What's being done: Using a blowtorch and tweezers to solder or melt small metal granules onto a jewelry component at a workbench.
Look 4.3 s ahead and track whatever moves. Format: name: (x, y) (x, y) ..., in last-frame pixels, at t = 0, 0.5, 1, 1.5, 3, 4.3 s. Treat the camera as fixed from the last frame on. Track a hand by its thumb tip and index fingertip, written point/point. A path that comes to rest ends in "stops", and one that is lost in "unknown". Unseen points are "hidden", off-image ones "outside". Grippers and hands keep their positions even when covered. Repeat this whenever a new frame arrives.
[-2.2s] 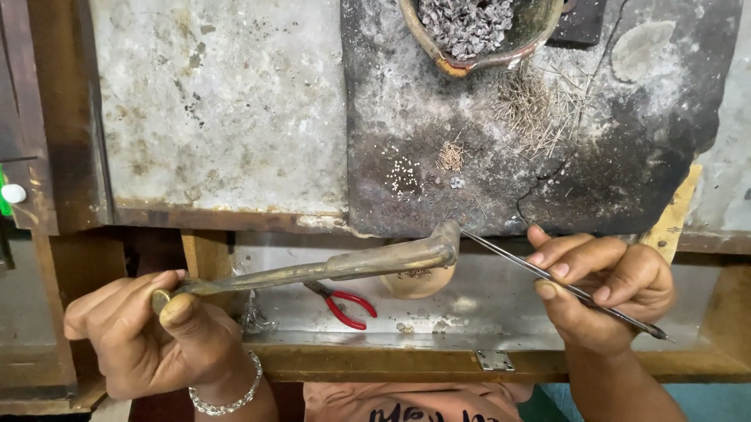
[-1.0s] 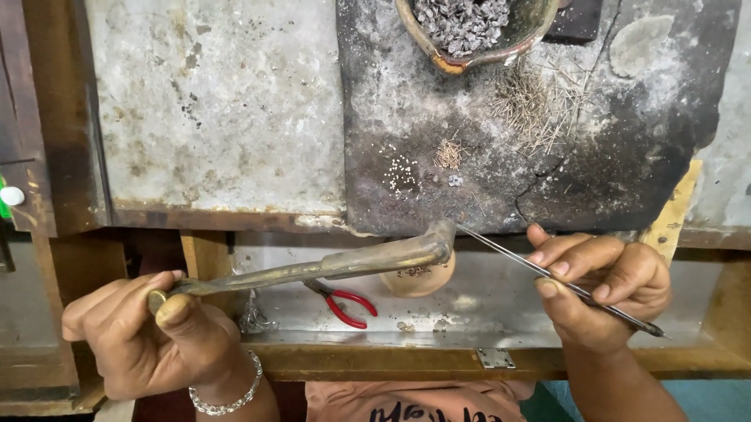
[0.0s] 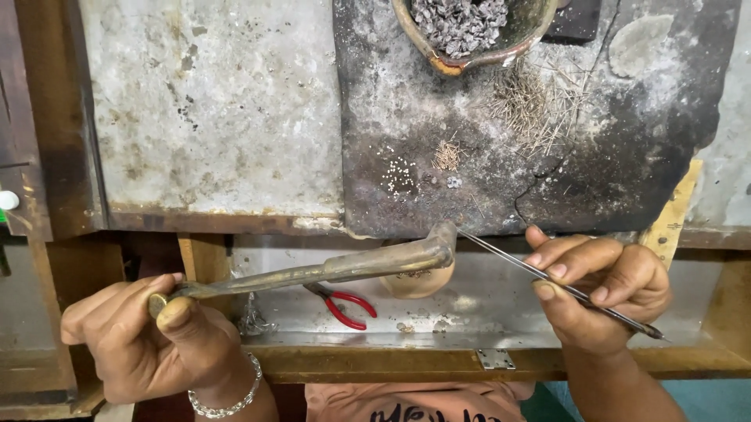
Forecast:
long steel tweezers: (560, 284) (559, 284) (560, 285) (561, 285) (559, 283) (582, 302)
left hand: (171, 304)/(169, 290) (170, 303)/(169, 288) (169, 304)/(168, 289) (169, 310)/(166, 291) (157, 311)/(153, 289) (167, 307)/(163, 287)
right hand: (546, 290)/(597, 298) (546, 291)/(597, 299) (547, 292)/(598, 299) (547, 291)/(601, 297) (545, 290)/(601, 298) (555, 294)/(615, 320)

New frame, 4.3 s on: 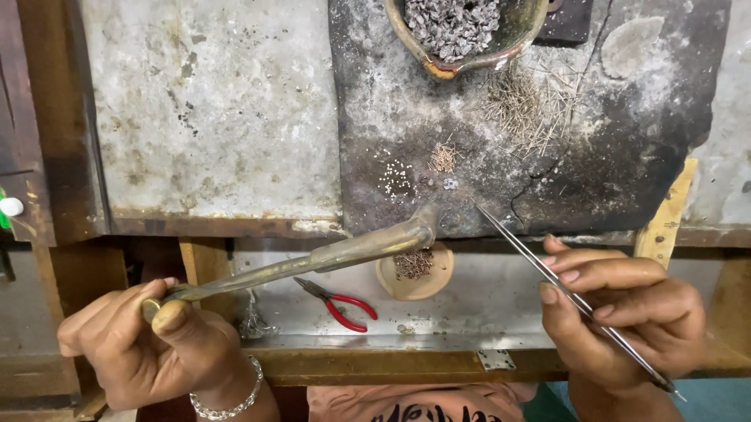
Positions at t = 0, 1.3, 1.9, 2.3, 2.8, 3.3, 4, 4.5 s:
brass blowtorch: (307, 263) (323, 277) (319, 298) (323, 289) stops
long steel tweezers: (577, 300) (580, 268) stops
right hand: (551, 293)/(610, 318) (563, 269)/(615, 271) (561, 265)/(613, 268) stops

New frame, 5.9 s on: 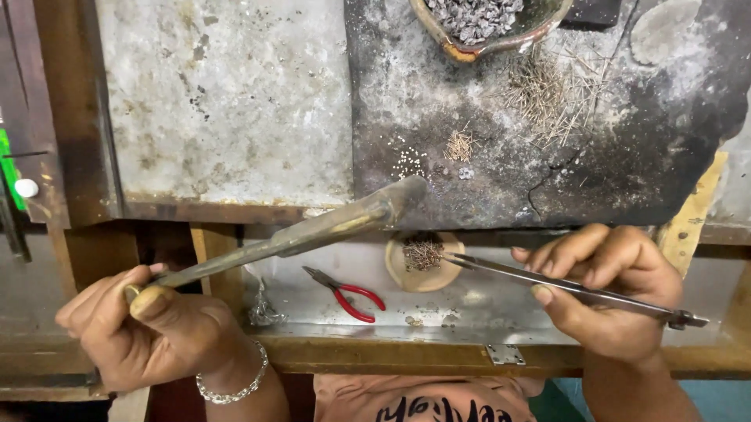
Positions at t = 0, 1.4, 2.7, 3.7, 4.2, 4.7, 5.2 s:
brass blowtorch: (282, 243) (303, 257) (326, 248) (334, 239) (337, 228) (317, 245) (330, 263)
long steel tweezers: (575, 288) (572, 253) (573, 278) (587, 269) (581, 268) (583, 283) (583, 287)
left hand: (141, 297)/(148, 274) (154, 299)/(158, 278) (188, 281)/(188, 271) (199, 275)/(196, 270) (208, 262)/(204, 255) (180, 284)/(172, 269) (191, 287)/(186, 275)
right hand: (543, 295)/(590, 284) (553, 259)/(608, 275) (549, 281)/(601, 292) (563, 263)/(619, 274) (558, 273)/(614, 284) (557, 279)/(613, 291) (556, 286)/(612, 296)

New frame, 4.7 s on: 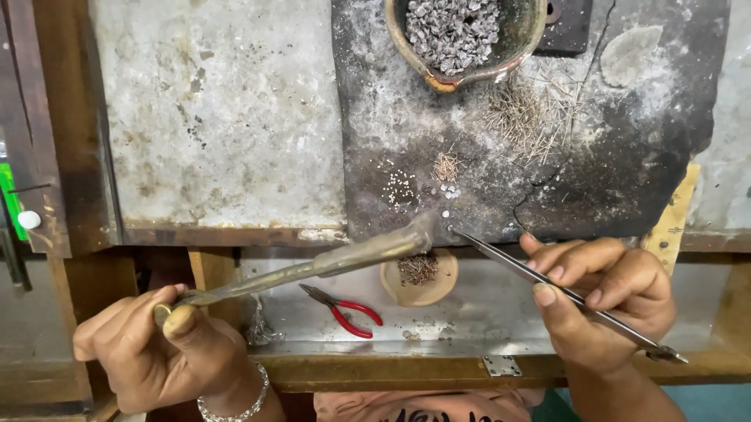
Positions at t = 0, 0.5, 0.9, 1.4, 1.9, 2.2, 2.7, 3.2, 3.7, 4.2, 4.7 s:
brass blowtorch: (311, 266) (325, 283) (314, 283) (272, 270) (270, 265) (270, 266) (271, 264) (274, 257) (302, 262) (319, 291) (331, 292)
long steel tweezers: (568, 295) (569, 300) (568, 298) (577, 273) (552, 269) (544, 275) (536, 275) (537, 280) (567, 341) (574, 287) (572, 293)
left hand: (179, 310)/(170, 295) (189, 312)/(184, 300) (174, 319)/(170, 302) (127, 330)/(132, 312) (121, 327)/(135, 309) (120, 332)/(136, 312) (122, 328)/(133, 311) (130, 320)/(135, 306) (166, 324)/(162, 311) (175, 335)/(170, 313) (186, 325)/(183, 305)
right hand: (543, 292)/(597, 303) (543, 299)/(596, 307) (545, 300)/(598, 308) (550, 274)/(608, 278) (516, 263)/(575, 270) (507, 269)/(566, 280) (497, 266)/(554, 285) (492, 261)/(557, 287) (537, 338)/(609, 355) (557, 293)/(608, 304) (559, 299)/(614, 312)

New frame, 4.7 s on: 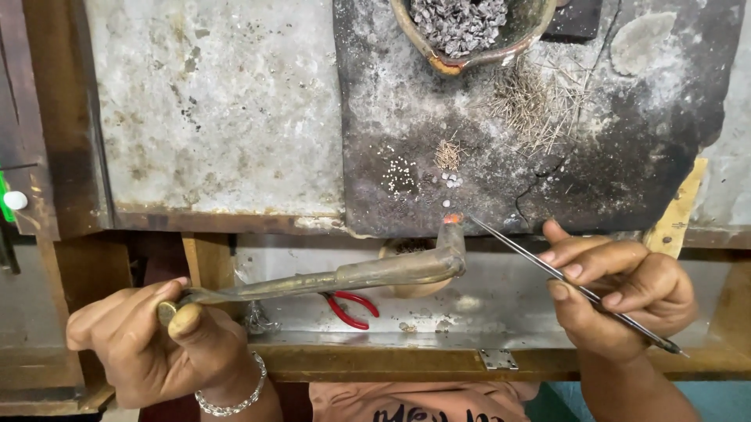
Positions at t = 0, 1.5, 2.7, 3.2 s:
brass blowtorch: (329, 280) (320, 280) (323, 273) (319, 267)
left hand: (179, 310)/(177, 290) (170, 308)/(168, 289) (174, 298)/(171, 286) (169, 298)/(167, 286)
right hand: (561, 291)/(617, 305) (553, 293)/(601, 304) stops

